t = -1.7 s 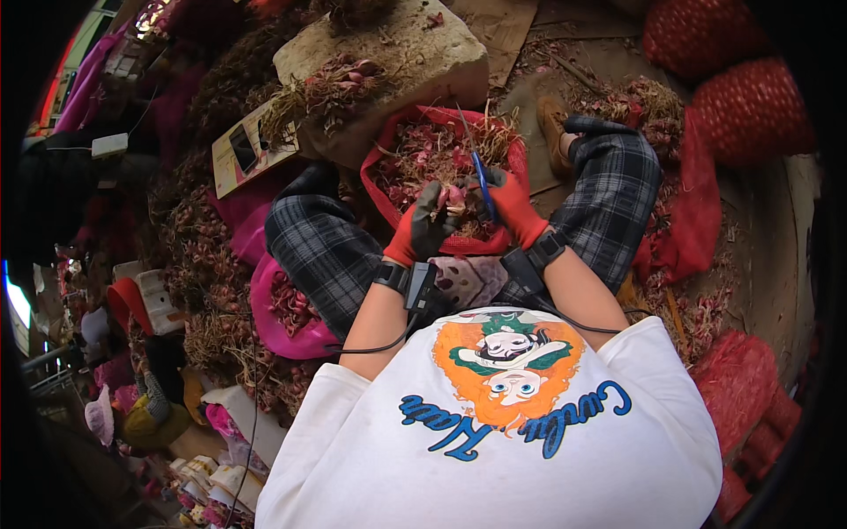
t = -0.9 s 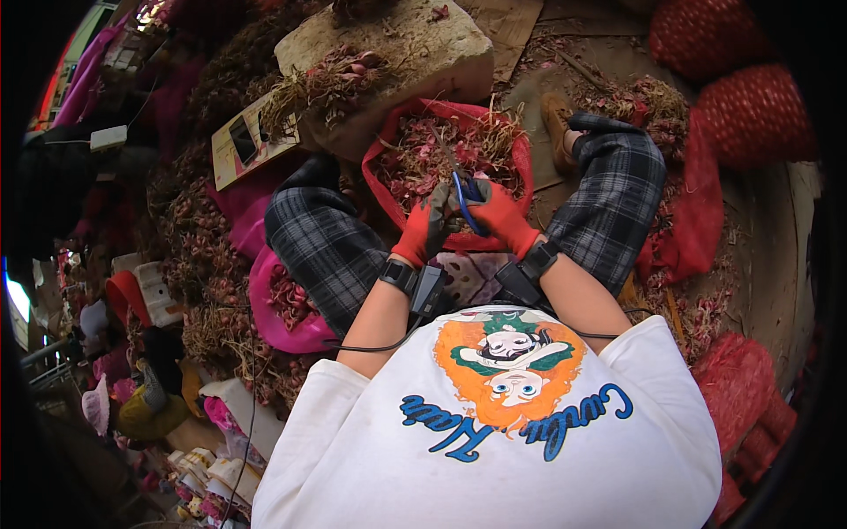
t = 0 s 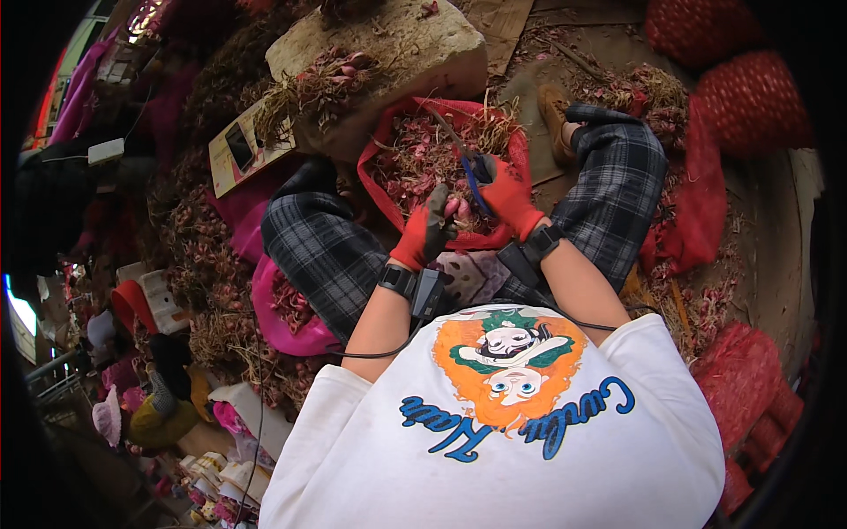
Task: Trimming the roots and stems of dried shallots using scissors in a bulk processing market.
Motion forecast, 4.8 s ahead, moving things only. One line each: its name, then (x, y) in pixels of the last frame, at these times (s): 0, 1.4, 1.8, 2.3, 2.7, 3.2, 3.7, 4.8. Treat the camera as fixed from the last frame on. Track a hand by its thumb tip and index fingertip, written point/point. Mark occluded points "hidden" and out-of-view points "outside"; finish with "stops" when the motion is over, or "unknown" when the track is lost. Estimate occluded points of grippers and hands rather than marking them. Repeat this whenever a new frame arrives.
blue-handled scissors: (466, 157) (481, 218) (479, 214) (458, 219) (464, 217) (466, 214) (462, 175) (485, 207)
small cluster of dried shallots: (454, 208) (435, 200) (414, 189) (422, 193) (430, 195) (429, 196) (449, 208) (432, 187)
left hand: (449, 219)/(453, 197) (434, 189)/(436, 182) (391, 175)/(405, 185) (400, 185)/(415, 185) (412, 185)/(421, 185) (405, 185)/(418, 184) (441, 187)/(462, 195) (414, 169)/(421, 185)
right hand: (467, 184)/(468, 162) (482, 243)/(498, 220) (480, 234)/(490, 219) (457, 251)/(487, 220) (460, 240)/(489, 225) (467, 234)/(487, 224) (467, 215)/(466, 185) (484, 224)/(501, 215)

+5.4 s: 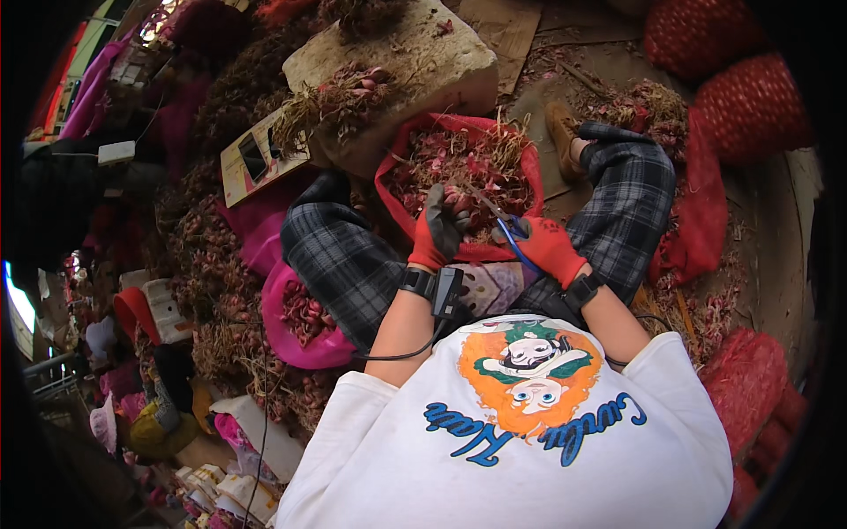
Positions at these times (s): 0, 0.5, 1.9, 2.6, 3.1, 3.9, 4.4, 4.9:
blue-handled scissors: (502, 221) (506, 196) (486, 188) (500, 188) (501, 194) (517, 180) (512, 178) (493, 186)
small cluster of dried shallots: (457, 197) (461, 206) (471, 203) (476, 208) (472, 216) (486, 213) (482, 209) (483, 207)
left hand: (441, 182)/(446, 199) (442, 186)/(452, 198) (460, 200)/(469, 192) (479, 212)/(479, 201) (477, 221)/(472, 206) (480, 210)/(484, 209) (469, 205)/(476, 204) (470, 216)/(475, 198)
right hand: (502, 238)/(519, 232) (505, 220)/(512, 214) (487, 209)/(493, 184) (492, 210)/(495, 188) (484, 219)/(490, 198) (502, 206)/(497, 197) (499, 209)/(494, 198) (493, 211)/(489, 197)

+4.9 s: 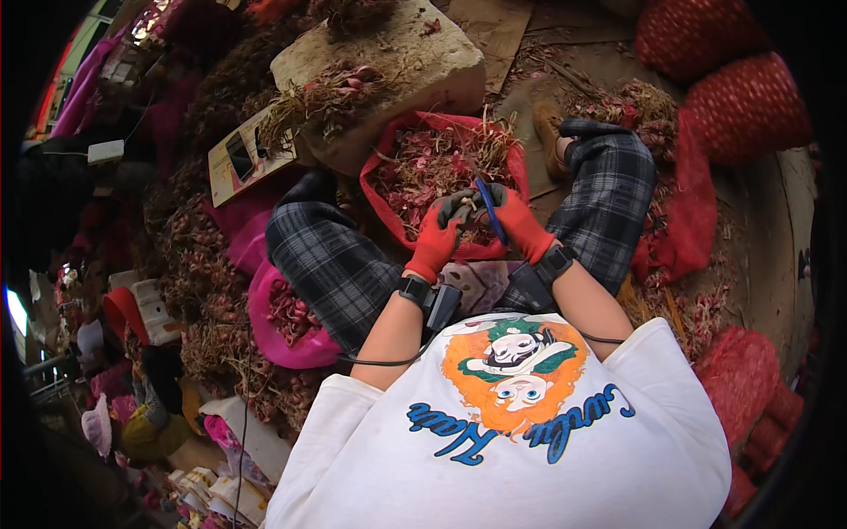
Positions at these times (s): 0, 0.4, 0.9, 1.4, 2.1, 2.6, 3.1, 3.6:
blue-handled scissors: (479, 184) (497, 175) (497, 170) (481, 184) (468, 198) (489, 182) (472, 186) (455, 194)
small cluster of dried shallots: (468, 205) (460, 197) (460, 202) (454, 204) (455, 218) (455, 206) (452, 202) (448, 206)
left hand: (455, 214)/(461, 196) (454, 202)/(460, 184) (457, 207)/(461, 192) (436, 198)/(452, 190) (456, 226)/(463, 214) (456, 217)/(450, 202) (435, 199)/(442, 198) (438, 206)/(436, 195)
right hand: (478, 209)/(475, 195) (487, 204)/(484, 202) (486, 209)/(479, 198) (471, 214)/(469, 188) (469, 222)/(464, 198) (472, 215)/(473, 202) (468, 209)/(473, 185) (460, 211)/(467, 190)

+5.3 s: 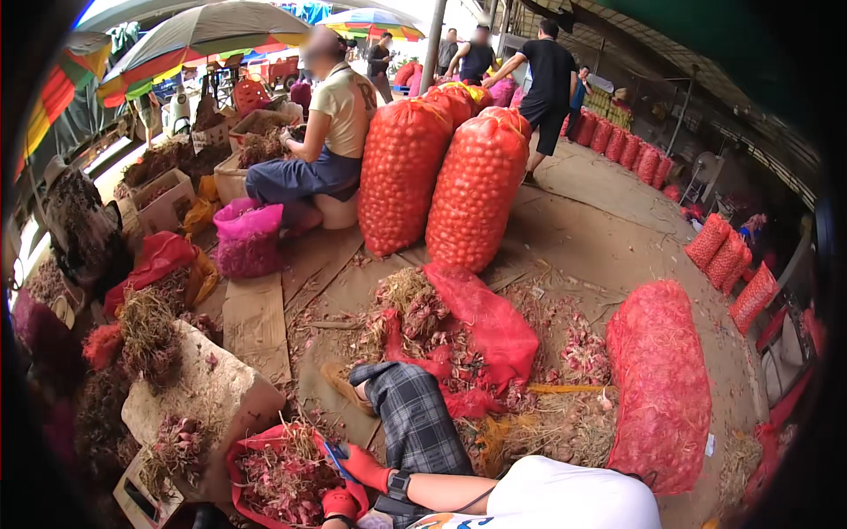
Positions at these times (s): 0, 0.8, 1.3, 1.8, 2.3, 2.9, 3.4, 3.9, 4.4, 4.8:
blue-handled scissors: (330, 451) (330, 455) (313, 452) (259, 459) (268, 403) (272, 421) (271, 450) (275, 421) (267, 426) (262, 461)
small cluster of dried shallots: (341, 487) (349, 485) (294, 476) (264, 472) (260, 426) (237, 461) (279, 473) (272, 441) (266, 455) (274, 468)
left hand: (357, 497)/(350, 491) (365, 497)/(354, 489) (295, 474)/(295, 475) (252, 468)/(262, 472) (270, 467)/(237, 447) (246, 465)/(224, 455) (279, 486)/(276, 483) (268, 463)/(270, 450) (258, 465)/(258, 460) (285, 466)/(283, 456)
right hand: (329, 453)/(331, 454) (330, 460)/(337, 459) (312, 463)/(312, 454) (270, 474)/(264, 472) (273, 425)/(267, 424) (274, 438)/(273, 435) (281, 464)/(281, 465) (274, 422)/(272, 426) (274, 450)/(272, 448) (275, 466)/(262, 451)

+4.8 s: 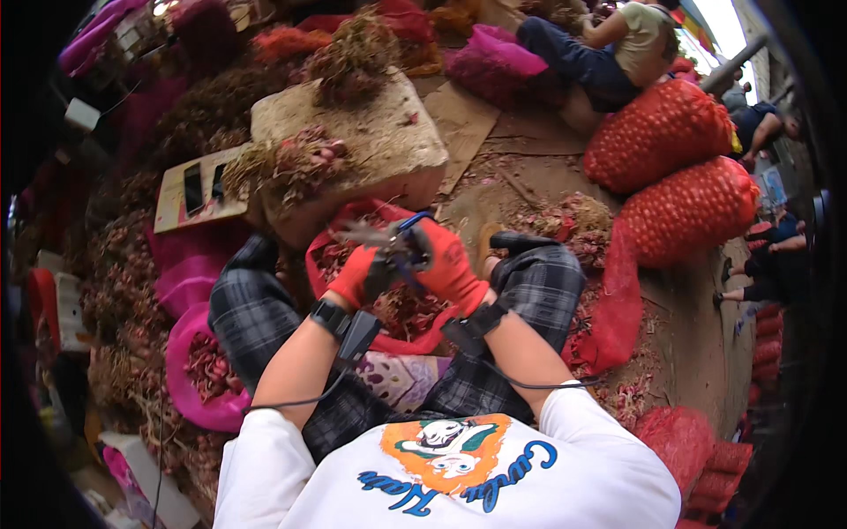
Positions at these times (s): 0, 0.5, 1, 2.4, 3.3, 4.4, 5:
blue-handled scissors: (394, 241) (398, 218) (421, 211) (448, 209) (425, 220) (407, 228) (427, 256)
small cluster of dried shallots: (390, 257) (380, 237) (392, 246) (410, 231) (390, 240) (383, 245) (358, 239)
left hand: (396, 263)/(401, 253) (369, 252)/(376, 247) (378, 245)/(382, 252) (390, 232)/(402, 228) (371, 231)/(380, 234) (377, 245)/(376, 241) (349, 222)/(353, 233)
right hand: (403, 255)/(404, 232) (400, 249)/(408, 221) (405, 232)/(403, 225) (431, 223)/(419, 228) (407, 248)/(409, 234) (397, 258)/(401, 236) (442, 272)/(446, 249)

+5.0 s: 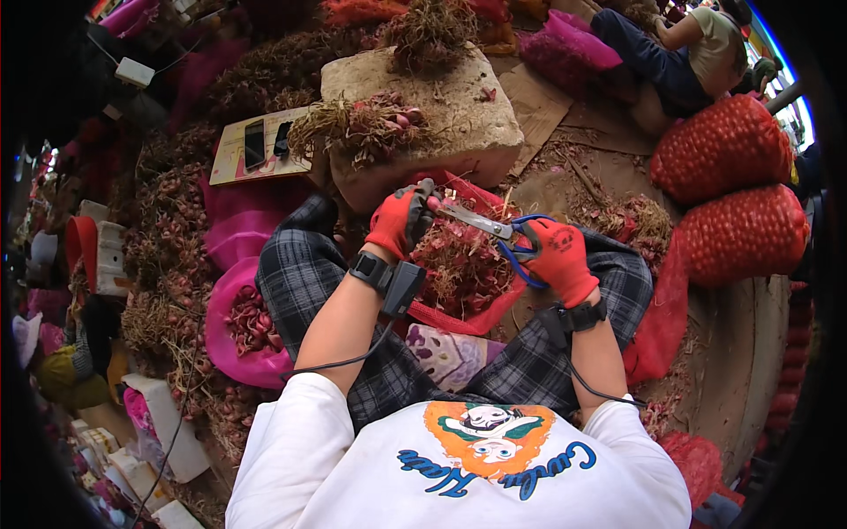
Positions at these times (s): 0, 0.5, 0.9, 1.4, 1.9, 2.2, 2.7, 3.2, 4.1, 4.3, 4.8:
blue-handled scissors: (504, 233) (512, 236) (520, 189) (516, 193) (495, 196) (502, 191) (510, 183) (493, 201) (465, 219) (505, 210) (518, 200)
small cluster of dried shallots: (435, 204) (455, 203) (477, 215) (482, 210) (475, 216) (478, 218) (479, 220) (473, 228) (458, 234) (475, 229) (479, 224)
left hand: (429, 185)/(431, 196) (442, 182)/(451, 197) (465, 211)/(478, 204) (473, 207)/(485, 195) (477, 228)/(481, 217) (475, 224)/(480, 210) (477, 226)/(482, 228) (476, 248)/(480, 234) (460, 235)/(468, 234) (477, 248)/(481, 229) (479, 243)/(480, 219)
right hand: (517, 251)/(525, 229) (512, 256)/(513, 236) (504, 221)/(491, 210) (496, 216)/(496, 202) (491, 218)/(491, 205) (492, 217)/(492, 204) (498, 206)/(499, 198) (483, 223)/(494, 207) (466, 236)/(475, 227) (499, 221)/(500, 222) (504, 215)/(503, 202)

